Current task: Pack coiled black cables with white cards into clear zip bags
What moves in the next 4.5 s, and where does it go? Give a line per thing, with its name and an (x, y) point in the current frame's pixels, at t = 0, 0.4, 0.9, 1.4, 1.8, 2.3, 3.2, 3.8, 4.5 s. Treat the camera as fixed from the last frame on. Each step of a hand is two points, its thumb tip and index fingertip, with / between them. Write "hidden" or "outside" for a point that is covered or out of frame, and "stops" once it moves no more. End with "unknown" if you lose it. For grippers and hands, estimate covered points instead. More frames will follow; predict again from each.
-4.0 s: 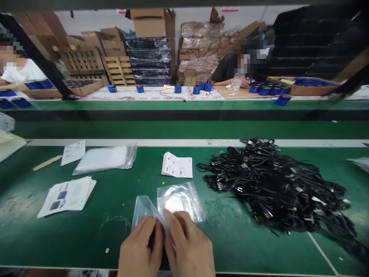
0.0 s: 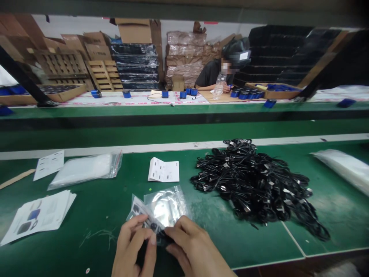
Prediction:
clear zip bag: (144, 217) (145, 213) (147, 215) (156, 224) (157, 247) (161, 254) (162, 254) (167, 256) (168, 263)
coiled black cable: (160, 233) (157, 228) (154, 223) (158, 226) (151, 248) (165, 256) (162, 259) (171, 256) (172, 264)
white printed card: (139, 212) (140, 207) (142, 208) (151, 214) (146, 252) (160, 265) (161, 267) (165, 267) (166, 271)
right hand: (171, 244)/(161, 236) (173, 237)/(163, 230) (170, 240)/(164, 228) (173, 229)/(168, 241) (168, 244)/(168, 238) (172, 231)/(179, 246) (163, 250)/(166, 256) (178, 233)/(175, 240) (177, 241)/(174, 251)

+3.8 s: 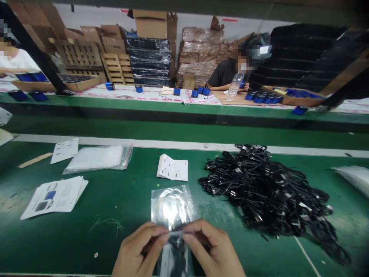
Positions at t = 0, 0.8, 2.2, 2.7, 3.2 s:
coiled black cable: (178, 254) (179, 262) hidden hidden hidden
stack of clear zip bags: (172, 205) (172, 205) (172, 209) (173, 209) (169, 223)
left hand: (166, 233)/(168, 239) (166, 243)/(170, 246) unknown
right hand: (185, 232)/(182, 239) (184, 240)/(181, 250) (180, 218)/(181, 208) (188, 209)/(189, 198) (184, 208)/(182, 216)

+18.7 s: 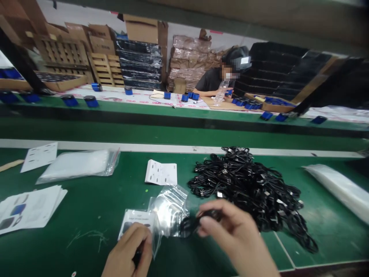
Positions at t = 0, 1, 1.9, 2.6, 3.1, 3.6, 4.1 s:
clear zip bag: hidden (137, 228) (154, 249) (150, 257) (152, 260) (163, 255) (161, 255)
white printed card: hidden (134, 224) (148, 246) (150, 269) (151, 271) (163, 262) (161, 262)
coiled black cable: (199, 222) (159, 239) (155, 242) (148, 252) (152, 255) (161, 255) (159, 255)
right hand: (200, 211)/(199, 206) (169, 240)/(170, 237) (162, 252)/(168, 259) (162, 255)/(157, 242) (167, 253)/(171, 260) (173, 226)/(172, 235) (171, 229)/(172, 243)

